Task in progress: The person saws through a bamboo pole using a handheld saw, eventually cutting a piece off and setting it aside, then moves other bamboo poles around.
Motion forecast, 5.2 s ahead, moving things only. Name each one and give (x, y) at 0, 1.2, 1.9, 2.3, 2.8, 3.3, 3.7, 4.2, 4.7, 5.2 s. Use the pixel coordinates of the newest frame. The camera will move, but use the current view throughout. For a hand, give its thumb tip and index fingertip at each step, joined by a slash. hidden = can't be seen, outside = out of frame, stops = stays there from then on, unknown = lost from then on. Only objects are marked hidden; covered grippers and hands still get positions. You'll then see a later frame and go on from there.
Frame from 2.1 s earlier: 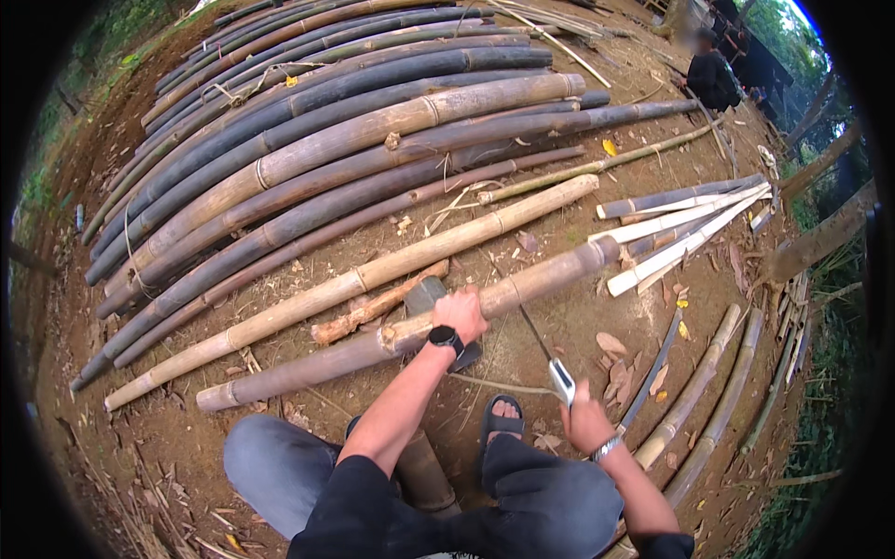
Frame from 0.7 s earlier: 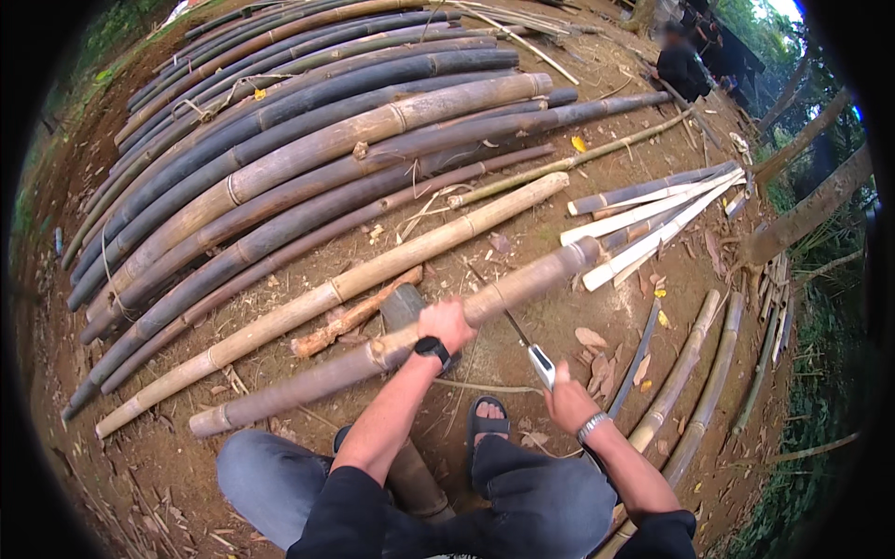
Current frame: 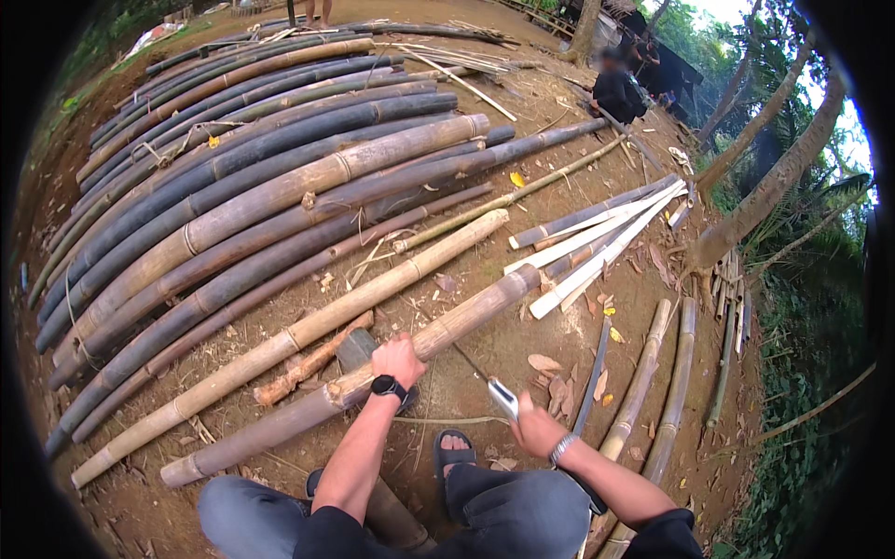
hand saw with white and black handle: (498, 390) (503, 373) (491, 376) (511, 396) (501, 388) (493, 356) (504, 393) (490, 363) (496, 364) (512, 389)
thick gray-brown bamboo pole: (357, 384) (363, 384) (364, 388) (362, 384) (360, 393) (376, 390) (359, 395) (364, 392) (365, 389) (356, 395)
right hand: (509, 413)/(518, 398) (519, 405)/(532, 384) (507, 406)/(520, 382) (516, 418)/(528, 402) (518, 413)/(531, 389) (509, 393)/(519, 377) (517, 414)/(527, 389) (507, 392)/(517, 370) (513, 391)/(521, 375) (521, 410)/(530, 388)

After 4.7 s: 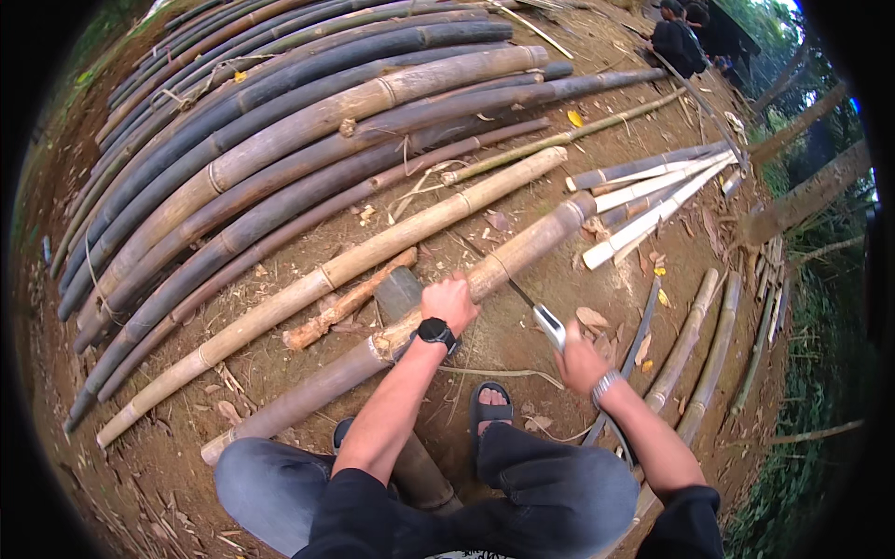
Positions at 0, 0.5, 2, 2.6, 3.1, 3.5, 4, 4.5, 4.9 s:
hand saw with white and black handle: (544, 317) (559, 347) (539, 366) (546, 366) (533, 339) (525, 333) (534, 338) (529, 328) (533, 356)
thick gray-brown bamboo pole: (399, 335) (387, 341) (405, 356) (406, 361) (381, 347) (383, 344) (388, 349) (393, 350) (380, 351)
left hand: (474, 306)/(453, 287) (468, 310)/(448, 292) (469, 337)/(455, 303) (467, 332)/(459, 305) (460, 320)/(439, 300) (457, 318)/(435, 296) (461, 326)/(440, 306) (462, 324)/(439, 306) (453, 323)/(433, 305)
right hand: (559, 349)/(569, 332) (565, 372)/(577, 348) (532, 373)/(542, 372) (538, 373)/(550, 372) (538, 361)/(550, 344) (532, 361)/(546, 348) (542, 369)/(557, 360) (543, 366)/(557, 352) (542, 380)/(557, 364)

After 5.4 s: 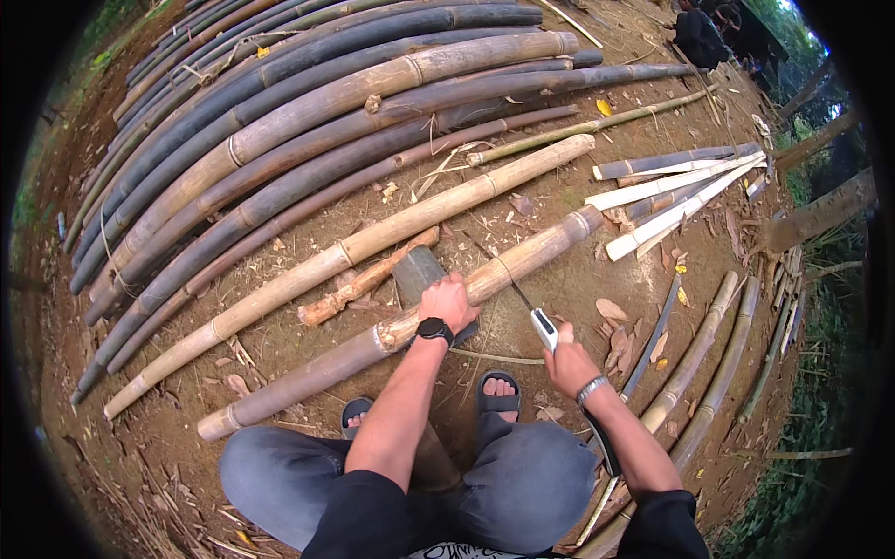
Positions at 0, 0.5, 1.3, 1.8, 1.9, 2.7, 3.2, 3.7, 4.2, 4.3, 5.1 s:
hand saw with white and black handle: (540, 321) (553, 338) (564, 358) (532, 311) (547, 344) (544, 322) (557, 355) (530, 325) (521, 321) (522, 325) (548, 366)
thick gray-brown bamboo pole: (400, 330) (394, 334) (391, 340) (397, 337) (390, 342) (399, 338) (392, 347) (384, 349) (383, 353) (379, 349) (373, 350)
left hand: (475, 309)/(452, 289) (474, 306)/(451, 286) (467, 310)/(446, 290) (470, 312)/(450, 292) (466, 313)/(445, 292) (468, 311)/(446, 291) (471, 318)/(448, 298) (464, 318)/(442, 298) (468, 317)/(444, 297) (464, 316)/(439, 297) (459, 313)/(432, 295)
right hand: (552, 360)/(566, 344) (561, 363)/(575, 347) (572, 383)/(585, 366) (545, 348)/(560, 331) (554, 366)/(570, 351) (556, 362)/(571, 347) (557, 376)/(571, 363) (545, 361)/(555, 350) (532, 350)/(538, 337) (539, 363)/(545, 350) (555, 376)/(558, 369)

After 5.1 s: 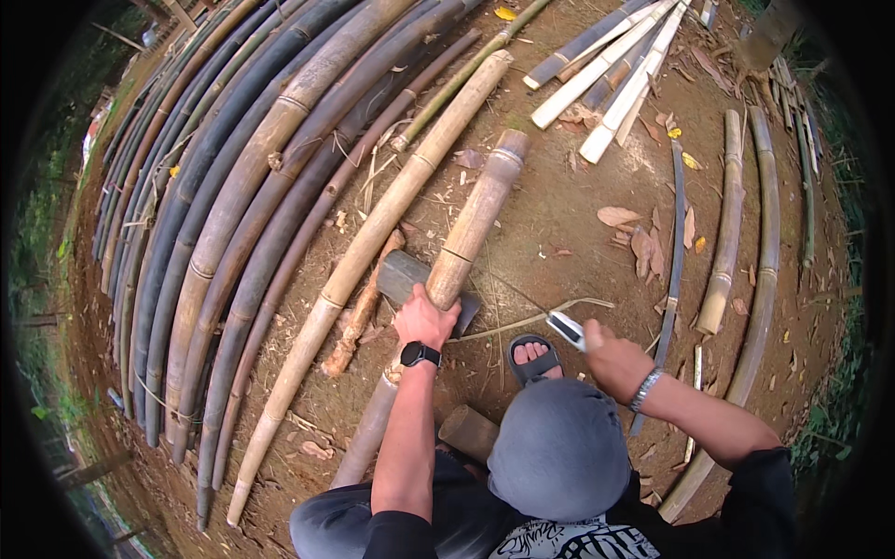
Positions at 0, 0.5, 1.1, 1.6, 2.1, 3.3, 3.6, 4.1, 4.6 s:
hand saw with white and black handle: (559, 323) (515, 288) (528, 300) (568, 338) (584, 336) (595, 263) (558, 258) (501, 288) (505, 300)
thick gray-brown bamboo pole: (392, 375) (394, 372) (388, 369) (386, 379) (372, 402) (364, 379) (364, 378) (365, 384) (364, 386)
left hand: (456, 301)/(423, 297) (462, 299)/(428, 294) (456, 297)/(423, 293) (454, 303)/(419, 295) (453, 307)/(427, 295) (425, 289)/(395, 265) (426, 291)/(394, 270) (428, 286)/(397, 277) (430, 285)/(397, 278)
right hand: (572, 331)/(573, 321) (560, 319)/(559, 305) (558, 335)/(566, 319) (588, 364)/(600, 346) (604, 363)/(614, 341) (593, 284)/(605, 277) (561, 286)/(572, 280) (512, 313)/(527, 294) (516, 330)/(531, 309)

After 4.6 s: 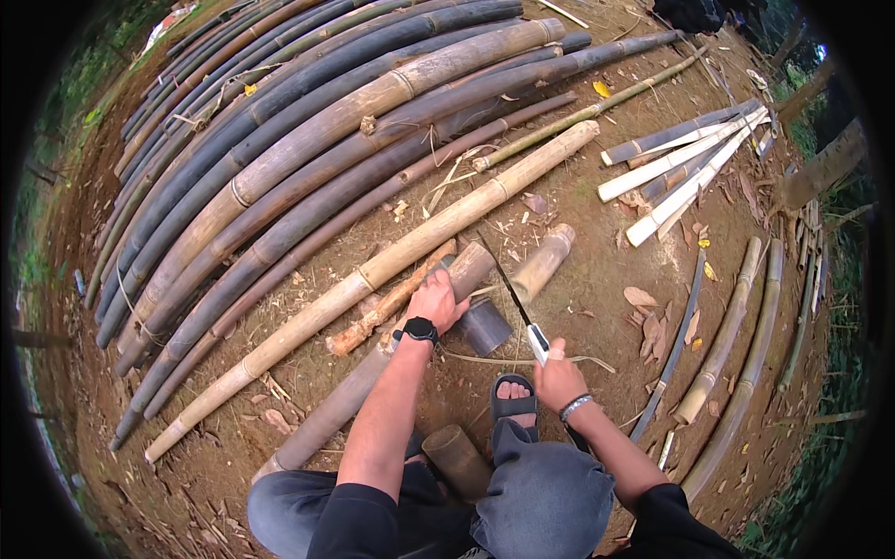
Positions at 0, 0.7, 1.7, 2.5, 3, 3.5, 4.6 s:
hand saw with white and black handle: (534, 335) (559, 362) (553, 290) (552, 264) (541, 247) (532, 240) (544, 221)
thick gray-brown bamboo pole: (366, 375) (367, 376) (363, 370) (380, 364) stops
short bamboo piece: (543, 263) (543, 263) (541, 303) (533, 272) (530, 270) (527, 259) (539, 276)
left hand: (468, 300)/(439, 282) (473, 298)/(443, 278) (465, 302)/(436, 285) (485, 296)/(451, 283) (481, 292)/(450, 274) (487, 291)/(452, 262) (482, 287)/(449, 266)
right hand: (536, 366)/(554, 351) (566, 390)/(585, 371) (536, 321)/(565, 285) (537, 298)/(568, 254) (530, 284)/(553, 236) (532, 274)/(547, 229) (533, 259)/(552, 209)

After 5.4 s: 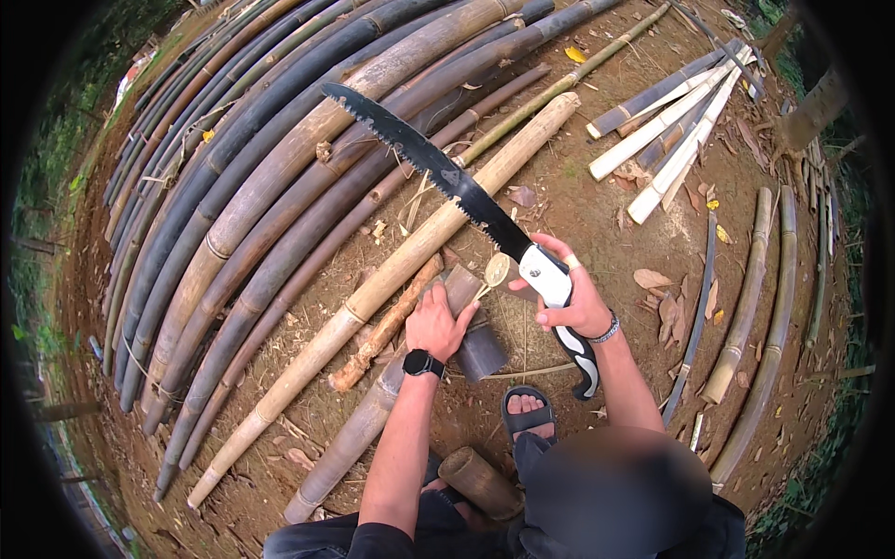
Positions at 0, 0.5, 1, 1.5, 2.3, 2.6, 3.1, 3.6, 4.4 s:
hand saw with white and black handle: (533, 263) (535, 272) (525, 288) (563, 262) (486, 228) (542, 263) (547, 344) (555, 350) (534, 307)
short bamboo piece: (523, 279) (534, 277) (547, 275) (537, 281) (515, 207) (520, 232) stops
left hand: (476, 304)/(437, 285) (476, 304)/(436, 283) (476, 305)/(436, 286) (476, 303)/(439, 283) (472, 302)/(440, 288) (475, 311)/(451, 299) (470, 307)/(440, 300) (479, 302)/(447, 307) (484, 304)/(452, 304)
right hand: (537, 322)/(533, 240) (534, 337)/(549, 231) (532, 355)/(556, 231) (534, 302)/(590, 243) (513, 247)/(491, 193) (535, 289)/(555, 249) (547, 361)/(562, 337) (557, 367)/(575, 339) (540, 333)/(557, 305)

